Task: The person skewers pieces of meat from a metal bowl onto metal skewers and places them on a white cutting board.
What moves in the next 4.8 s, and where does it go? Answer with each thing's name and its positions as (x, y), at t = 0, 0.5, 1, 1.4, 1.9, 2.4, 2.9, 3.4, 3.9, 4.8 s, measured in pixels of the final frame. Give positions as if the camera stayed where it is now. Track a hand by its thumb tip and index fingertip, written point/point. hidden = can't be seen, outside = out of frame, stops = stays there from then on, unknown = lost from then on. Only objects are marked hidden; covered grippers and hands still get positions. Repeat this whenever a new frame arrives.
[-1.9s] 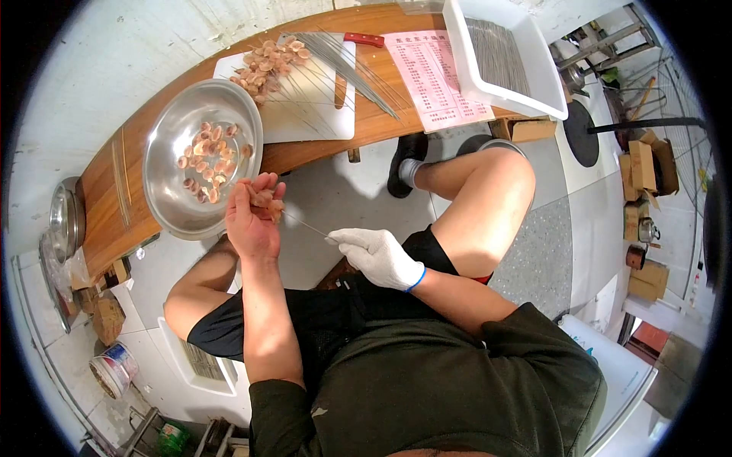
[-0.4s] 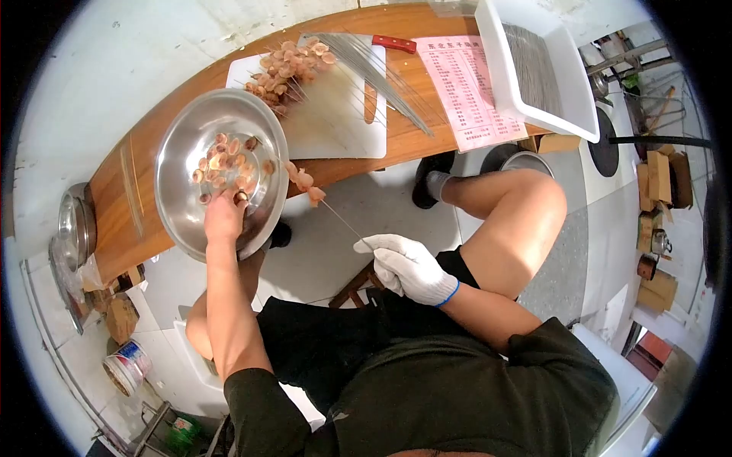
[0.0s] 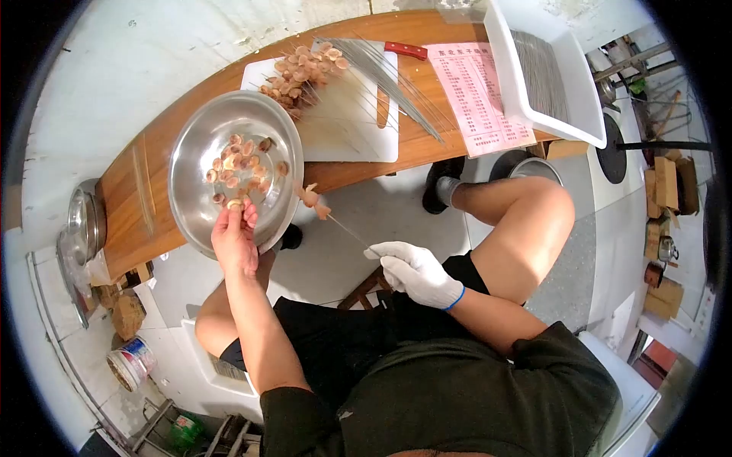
metal skewer loaded with meat: (332, 217) (315, 253) (317, 256) (314, 256) (315, 253) (313, 254) (311, 258) (313, 254) (313, 252) (314, 246)
pale round meat slice: (236, 206) (227, 216) (226, 217) (227, 217) (226, 218) (224, 216) (227, 217) (233, 220) (238, 220) (248, 218)
left hand: (235, 206)/(241, 201) (221, 224)/(228, 209) (218, 223)/(228, 208) (219, 223)/(228, 208) (220, 224)/(229, 210) (218, 223)/(227, 208) (221, 222)/(229, 211) (229, 223)/(237, 218) (232, 224)/(241, 216) (244, 222)/(255, 210)
right hand: (386, 262)/(370, 258) (383, 283)/(371, 270) (386, 286)/(375, 272) (388, 284)/(377, 272) (390, 283)/(380, 270) (388, 287)/(377, 274) (386, 288)/(374, 276) (386, 287)/(374, 276) stops

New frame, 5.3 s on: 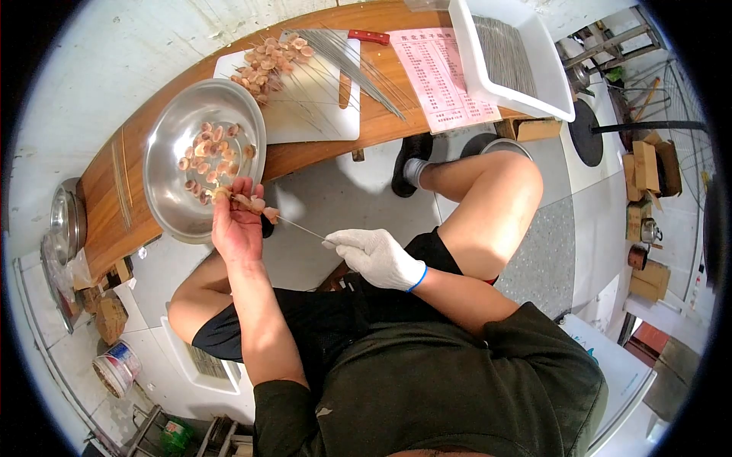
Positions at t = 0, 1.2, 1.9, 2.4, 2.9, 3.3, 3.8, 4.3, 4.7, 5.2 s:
metal skewer loaded with meat: (276, 216) (278, 211) (279, 201) (287, 198) (281, 202) (280, 203) (279, 213) stops
pale round meat slice: (221, 193) (239, 192) (237, 176) (249, 171) (245, 178) (243, 179) (239, 186) (237, 186) stops
left hand: (217, 196)/(229, 185) (233, 196)/(247, 181) (257, 193)/(270, 183) (273, 189)/(277, 179) (249, 188)/(261, 177) (253, 184)/(262, 180) (227, 190)/(239, 174) (233, 186)/(241, 185) (240, 186)/(247, 183) (228, 189)/(242, 175)
right hand: (343, 250)/(330, 241) (344, 246)/(327, 252) (346, 243)/(327, 246) (344, 239)/(326, 241) (342, 245)/(326, 247) stops

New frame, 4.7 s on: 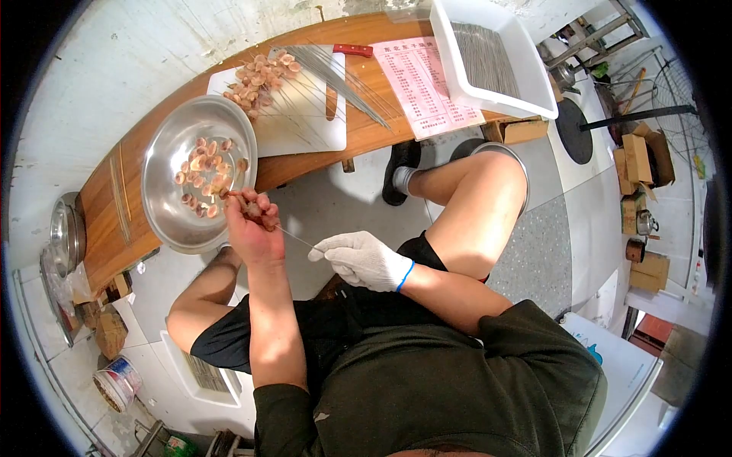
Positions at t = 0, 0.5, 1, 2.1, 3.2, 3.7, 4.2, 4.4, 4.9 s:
metal skewer loaded with meat: (271, 223) (271, 220) (267, 227) (282, 186) hidden hidden hidden hidden hidden
pale round meat slice: (231, 197) (227, 199) (217, 206) (245, 160) hidden hidden hidden hidden hidden
bare metal skewer: hidden hidden hidden hidden hidden (320, 69) (276, 70) (264, 152) (238, 197)
bare metal skewer: hidden hidden hidden hidden hidden (322, 68) (281, 72) (267, 151) (240, 195)
left hand: (233, 195)/(239, 193) (221, 199)/(235, 185) (208, 205)/(219, 199) (219, 197)/(235, 183) (154, 196)/(162, 187) (156, 195)/(166, 185) (194, 182)/(201, 177) (214, 164)/(220, 159) (194, 186)/(205, 177)
right hand: (329, 256)/(315, 260) (331, 253)/(316, 255) (330, 257)/(316, 260) (340, 227)/(325, 228) (356, 89)/(363, 89) (357, 88)/(364, 92) (333, 110)/(333, 124) (319, 179)/(319, 188) (318, 211)/(317, 214)

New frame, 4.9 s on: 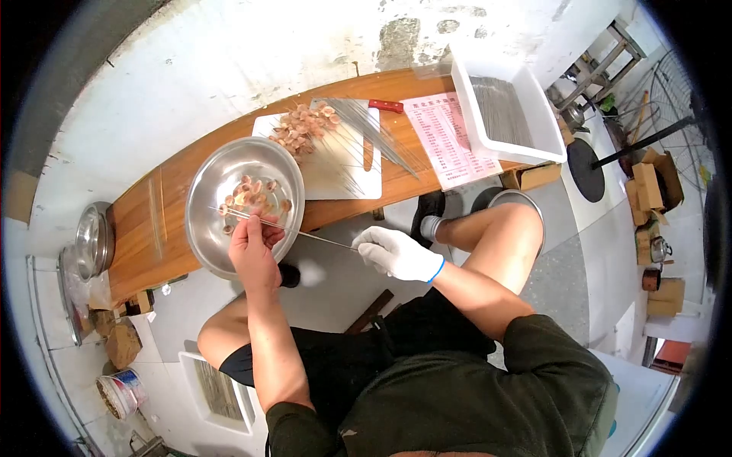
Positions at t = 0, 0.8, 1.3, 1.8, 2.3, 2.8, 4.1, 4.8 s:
bare metal skewer: (292, 231) (291, 226) (295, 225) (319, 226) (290, 218) (299, 213) (317, 185) (290, 221)
bare metal skewer: (294, 230) (300, 222) (306, 217) (364, 143) (351, 126) hidden hidden hidden
small dark meat slice: hidden hidden hidden hidden hidden hidden (244, 182) (217, 208)
left hand: (251, 217)/(261, 210) (267, 213)/(268, 207) (269, 210)/(268, 204) (297, 217)/(306, 216) (300, 220)/(309, 220) (317, 221)/(326, 221) (250, 182)/(242, 184) (226, 211)/(220, 212)
right hand: (362, 249)/(360, 252) (362, 251)/(363, 258) (364, 247)/(363, 255) (394, 185)/(391, 192) (382, 155)/(384, 146) (361, 248)/(350, 248) (369, 220)/(359, 216) (364, 254)/(352, 246)

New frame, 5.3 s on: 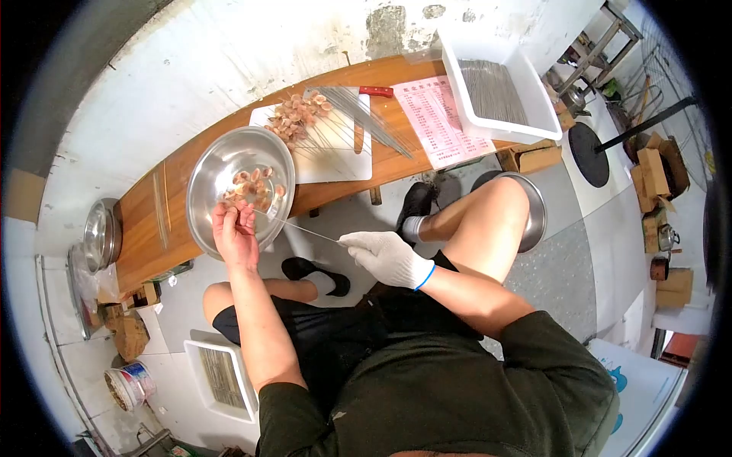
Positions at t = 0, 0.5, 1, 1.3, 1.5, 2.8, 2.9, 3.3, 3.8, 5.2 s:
bare metal skewer: (286, 223) (283, 229) (284, 232) (286, 232) (285, 233) (284, 239) (285, 242) (283, 255) (280, 262) (326, 138)
small dark meat slice: (225, 206) (228, 213) (229, 215) (231, 215) (230, 215) (230, 217) (230, 218) (230, 233) (230, 238) hidden
left hand: (231, 210)/(227, 204) (223, 218)/(229, 210) (227, 220)/(234, 212) (228, 218)/(234, 213) (227, 217)/(232, 214) (225, 223)/(233, 214) (226, 222)/(233, 214) (225, 234)/(233, 229) (225, 241)/(232, 237) (258, 200)/(256, 200)
right hand: (354, 253)/(344, 242) (356, 257)/(344, 245) (361, 262)/(350, 250) (360, 263)/(349, 250) (358, 265)/(346, 252) (357, 270)/(347, 260) (356, 271)/(347, 260) (353, 287)/(338, 277) (349, 294)/(334, 284) (388, 157)/(382, 143)

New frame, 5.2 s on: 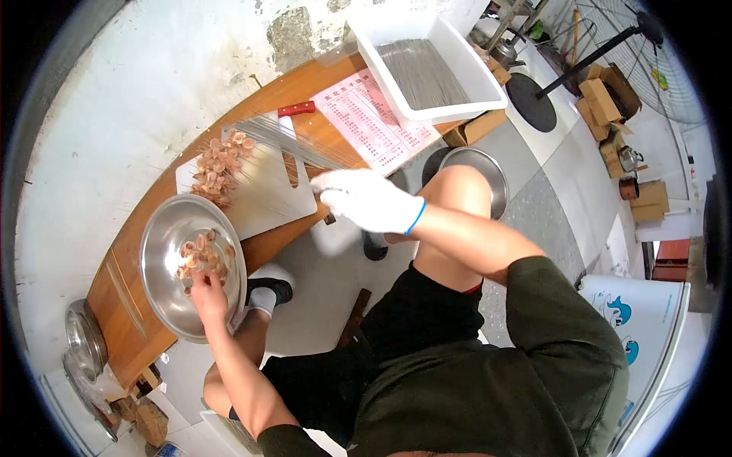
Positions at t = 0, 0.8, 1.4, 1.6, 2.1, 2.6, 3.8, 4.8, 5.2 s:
bare metal skewer: (254, 201) (252, 79) (240, 94) (237, 96) stops
small bunch of finished meat skewers: hidden (266, 152) (253, 167) (251, 171) (246, 178) (247, 175) (242, 184) (242, 186) (235, 192)
left hand: (212, 271)/(210, 271) (213, 254)/(199, 244) (235, 193)/(238, 198) (234, 197)/(236, 201) (232, 205)/(232, 206) (233, 197)/(234, 203) (225, 211)/(228, 212) (229, 217)/(224, 219) (230, 222)/(218, 224)
right hand: (329, 201)/(317, 184) (314, 117)/(303, 113) (299, 130)/(290, 124) (298, 132)/(291, 128) (297, 133)/(292, 131) (299, 133)/(291, 130) (299, 133)/(290, 129) (300, 135)/(293, 131) (297, 140)/(289, 128)

